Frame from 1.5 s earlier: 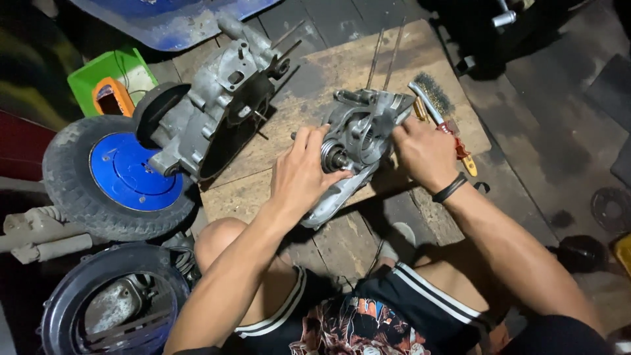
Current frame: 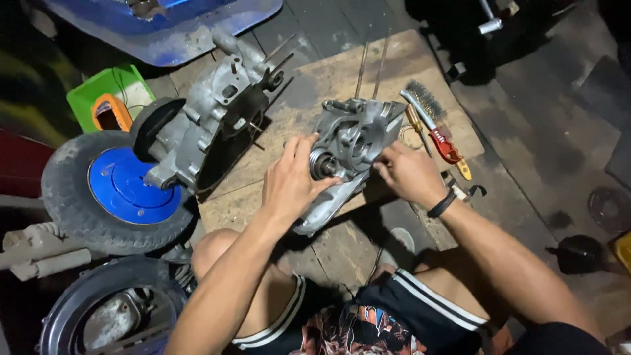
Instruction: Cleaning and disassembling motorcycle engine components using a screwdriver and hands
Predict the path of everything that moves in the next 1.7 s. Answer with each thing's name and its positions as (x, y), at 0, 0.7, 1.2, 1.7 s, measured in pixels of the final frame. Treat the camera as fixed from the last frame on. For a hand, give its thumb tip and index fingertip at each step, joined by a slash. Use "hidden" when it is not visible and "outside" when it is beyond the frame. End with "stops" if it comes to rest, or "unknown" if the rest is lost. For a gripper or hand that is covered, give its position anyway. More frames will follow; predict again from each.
right hand: (383, 162)/(391, 159) (381, 153)/(387, 152) stops

